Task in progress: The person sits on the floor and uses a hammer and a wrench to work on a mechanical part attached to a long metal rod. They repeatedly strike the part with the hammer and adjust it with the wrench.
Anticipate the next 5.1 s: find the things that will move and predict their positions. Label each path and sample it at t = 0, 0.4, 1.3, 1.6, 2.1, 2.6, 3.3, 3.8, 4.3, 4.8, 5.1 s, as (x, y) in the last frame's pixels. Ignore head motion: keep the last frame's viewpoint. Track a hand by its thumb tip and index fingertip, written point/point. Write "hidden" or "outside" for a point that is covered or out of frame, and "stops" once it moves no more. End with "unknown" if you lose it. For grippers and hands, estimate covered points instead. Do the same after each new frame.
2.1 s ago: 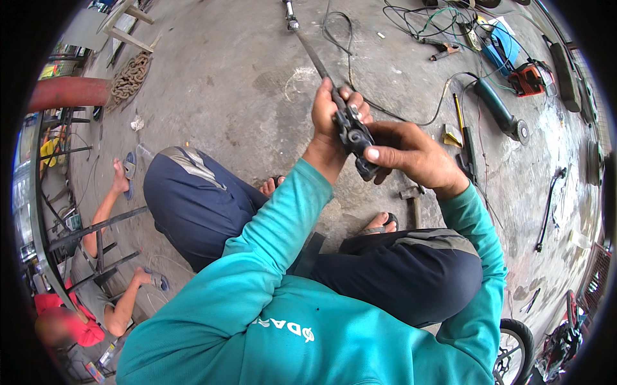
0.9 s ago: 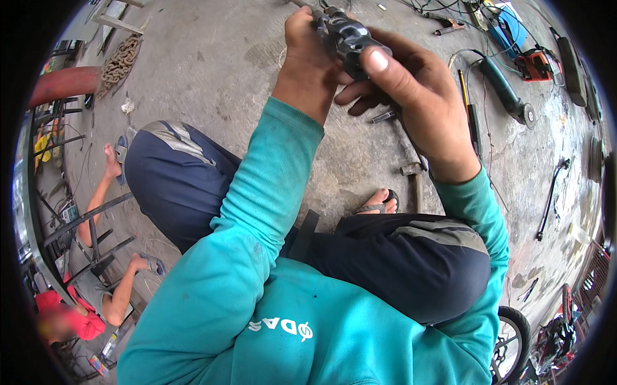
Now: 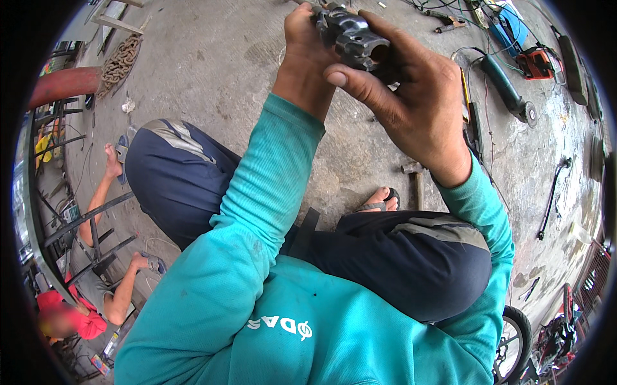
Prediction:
long metal shaft with universal joints: (333, 22) (333, 23) (328, 27) (327, 30) (329, 32) (331, 34) (331, 36) (331, 74) (327, 72) (325, 78) (326, 77)
ratchet wrench with socket: (405, 125) (405, 125) (405, 125) (405, 125) (405, 125) (405, 125) (405, 125) (405, 125) (415, 123) (415, 99) (406, 89)
left hand: (316, 1)/(337, 14) (302, 4)/(337, 13) (302, 6)/(339, 14) (302, 7)/(346, 17) (307, 9)/(342, 24) (303, 12)/(328, 21) (304, 12)/(333, 24) (323, 55)/(339, 71) (319, 68)/(338, 86) (317, 74)/(336, 92) (321, 77)/(339, 95)
right hand: (331, 81)/(354, 21) (338, 76)/(347, 18) (324, 98)/(346, 23) (326, 103)/(344, 26) (331, 109)/(355, 34) (334, 111)/(353, 37) (340, 106)/(358, 44) (411, 117)/(422, 111) (415, 117)/(407, 119) (424, 121)/(410, 116) (420, 116)/(404, 120)

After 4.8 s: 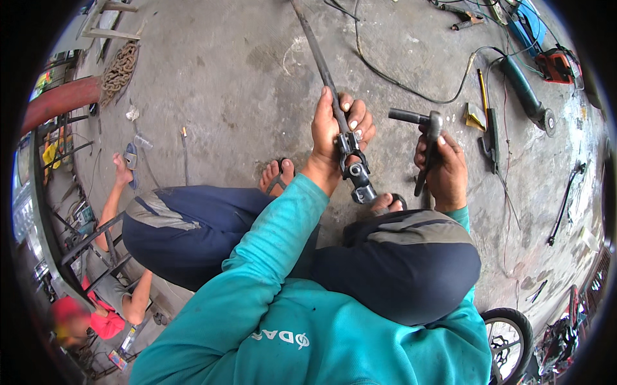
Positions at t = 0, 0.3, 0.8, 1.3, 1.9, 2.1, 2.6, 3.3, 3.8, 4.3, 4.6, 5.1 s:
long metal shaft with universal joints: (332, 92) (332, 91) (332, 89) (335, 88) (336, 88) (334, 86) (334, 92) (338, 88) (340, 97) (341, 87) (344, 88) (348, 83)
ratchet wrench with socket: (430, 144) (430, 146) (404, 135) (407, 137) (406, 138) (406, 138) (402, 143) (408, 137) (405, 145) (409, 135) (413, 135) (424, 140)
left hand: (323, 87)/(344, 109) (327, 91)/(347, 113) (328, 91)/(351, 113) (328, 91)/(352, 112) (331, 91)/(353, 111) (329, 89)/(352, 110) (327, 93)/(350, 115) (331, 91)/(355, 112) (333, 94)/(356, 117) (334, 88)/(359, 110) (340, 88)/(364, 110) (342, 84)/(369, 106)
right hand: (439, 138)/(424, 130) (434, 135)/(417, 136) (415, 134)/(393, 132) (402, 139)/(390, 125) (418, 146)/(390, 135) (418, 143)/(391, 135) (408, 129)/(397, 154) (420, 144)/(392, 135) (412, 131)/(398, 155) (423, 140)/(393, 124) (431, 141)/(398, 128) (419, 156)/(399, 140)

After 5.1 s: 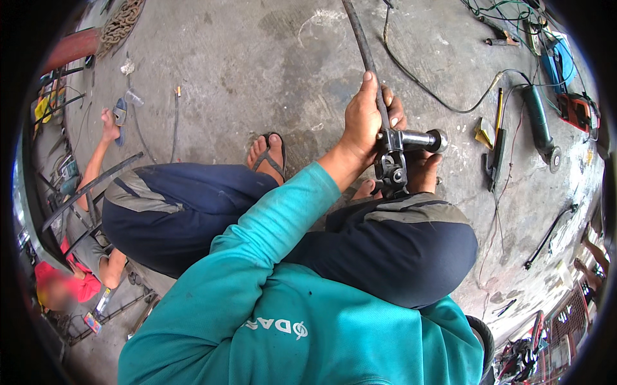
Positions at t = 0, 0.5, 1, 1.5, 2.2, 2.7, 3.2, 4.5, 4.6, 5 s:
long metal shaft with universal joints: (371, 71) (370, 73) (362, 51) (367, 60) (361, 71) (353, 51) (358, 60) (351, 40) (352, 35) (290, 6)
ratchet wrench with socket: (431, 143) (432, 141) (425, 148) (422, 151) (421, 155) (439, 141) (451, 156) stops
left hand: (365, 71)/(388, 100) (364, 71)/(388, 99) (364, 64)/(384, 84) (366, 61)/(382, 83) (361, 74)/(374, 97) (365, 70)/(370, 88) (374, 86)/(382, 107) (349, 44)/(371, 63) (346, 37)/(371, 53) outside/(318, 2)
right hand: (424, 159)/(404, 137) (435, 152)/(404, 130) (411, 151)/(401, 151) (404, 155)/(396, 161) (418, 169)/(408, 185) (432, 161)/(441, 161) (385, 174)/(401, 153) (381, 157)/(399, 154) (385, 154)/(405, 149) (273, 120)/(323, 129)

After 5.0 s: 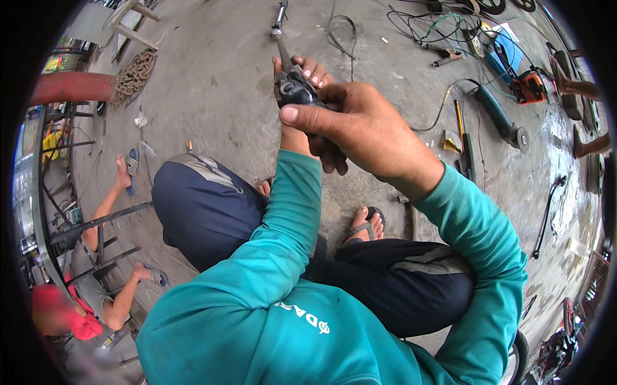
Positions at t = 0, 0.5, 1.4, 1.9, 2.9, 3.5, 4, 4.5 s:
long metal shaft with universal joints: (287, 65) (298, 61) (299, 58) (333, 94) (338, 95) (336, 97) (328, 92) (324, 91)
left hand: (281, 61)/(302, 63) (280, 53)/(305, 61) (284, 63)/(312, 59) (351, 104)/(350, 113) (354, 101)/(355, 107) (351, 102)/(353, 110) (352, 107)/(353, 113) (350, 111)/(342, 122)
right hand: (288, 114)/(313, 132) (302, 100)/(317, 122) (311, 95)/(320, 114) (373, 181)/(377, 175) (384, 167)/(384, 169) (386, 166)/(385, 172) (385, 172)/(384, 172) (408, 178)/(415, 173)

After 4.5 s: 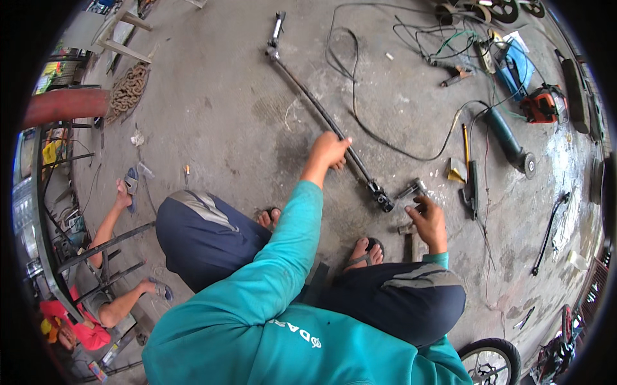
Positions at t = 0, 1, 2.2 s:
left hand: (351, 137)/(342, 148) (256, 125)/(233, 94) (252, 136)/(230, 103)
right hand: (409, 209)/(417, 202) (544, 242)/(540, 238) outside

